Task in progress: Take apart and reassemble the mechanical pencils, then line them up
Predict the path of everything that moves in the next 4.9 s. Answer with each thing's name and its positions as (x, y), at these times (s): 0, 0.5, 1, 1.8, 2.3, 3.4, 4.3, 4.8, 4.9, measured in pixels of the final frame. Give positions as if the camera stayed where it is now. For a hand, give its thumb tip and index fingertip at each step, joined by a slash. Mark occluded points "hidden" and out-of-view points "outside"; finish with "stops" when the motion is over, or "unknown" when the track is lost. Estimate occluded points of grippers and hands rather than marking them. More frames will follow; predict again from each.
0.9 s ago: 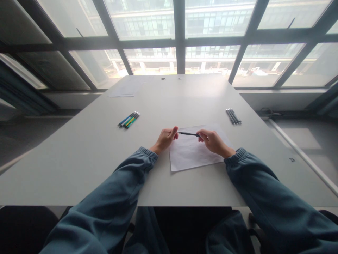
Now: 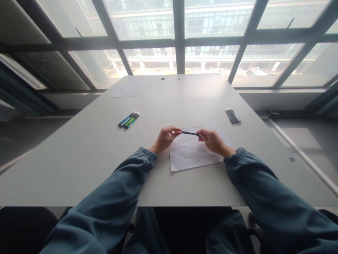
black mechanical pencil: (192, 133) (192, 134) (192, 134) (192, 134) (193, 135) (213, 132) (212, 127) (215, 129) (213, 130)
left hand: (183, 132)/(182, 132) (176, 126)/(178, 136) (182, 131)/(180, 136) (181, 130)/(178, 139) (181, 133)/(180, 139) (180, 131)/(181, 136) (182, 136)/(184, 129) (186, 150)/(189, 139) (186, 149)/(189, 139)
right hand: (200, 133)/(197, 137) (200, 133)/(197, 137) (200, 133)/(197, 137) (200, 133)/(197, 137) (200, 133)/(198, 137) (224, 117)/(224, 127) (208, 124)/(205, 124) (203, 127)/(204, 132) (201, 128)/(203, 132)

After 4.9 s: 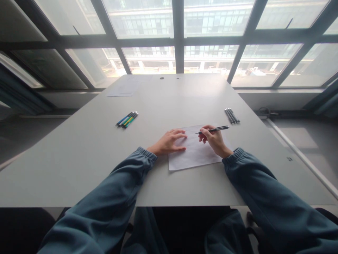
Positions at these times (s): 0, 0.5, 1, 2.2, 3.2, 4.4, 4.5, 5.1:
black mechanical pencil: (212, 130) (206, 134) (203, 137) (208, 129) (187, 125) (187, 129) (187, 130) (196, 122)
left hand: (185, 149)/(188, 138) (186, 149)/(189, 138) (186, 149)/(188, 138) (180, 131)/(180, 125) (179, 129)/(178, 129) (176, 127)/(177, 127) (176, 127)/(177, 127) (169, 122)/(172, 120)
right hand: (200, 128)/(202, 132) (193, 135)/(198, 140) (191, 141)/(196, 142) (205, 128)/(205, 129) (202, 127)/(200, 122) (200, 134)/(198, 135) (200, 135)/(198, 136) (208, 129)/(207, 131)

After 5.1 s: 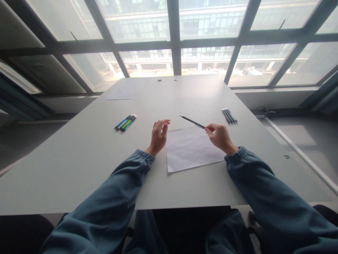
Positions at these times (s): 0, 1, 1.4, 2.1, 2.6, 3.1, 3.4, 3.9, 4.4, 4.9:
black mechanical pencil: (194, 123) (224, 118) stops
left hand: (167, 124)/(170, 122) (174, 132)/(179, 135) (175, 131)/(179, 135) (175, 131)/(179, 135) (175, 131)/(179, 136) (172, 128)/(177, 133) (178, 134)/(178, 131) (180, 142)/(182, 136) (136, 122)/(135, 120) (132, 126)/(131, 126)
right hand: (206, 130)/(205, 132) (229, 123)/(229, 126) (228, 124)/(228, 126) (228, 123)/(227, 126) (227, 124)/(229, 125) (227, 124)/(229, 125) (224, 119)/(223, 117) (192, 142)/(189, 141) stops

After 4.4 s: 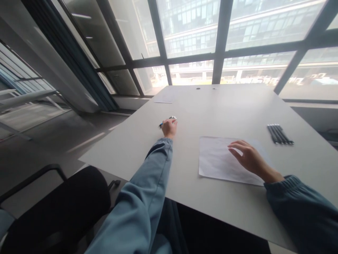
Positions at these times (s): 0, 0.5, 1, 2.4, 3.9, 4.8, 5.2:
green mechanical pencil: (172, 123) (170, 122) (178, 120) (231, 136) stops
left hand: (176, 122)/(176, 120) (172, 124)/(171, 124) (179, 120)/(179, 118) (214, 137)/(213, 134) stops
right hand: (230, 150)/(228, 149) (231, 150)/(228, 151) (231, 150)/(228, 151) (242, 139)/(242, 138) stops

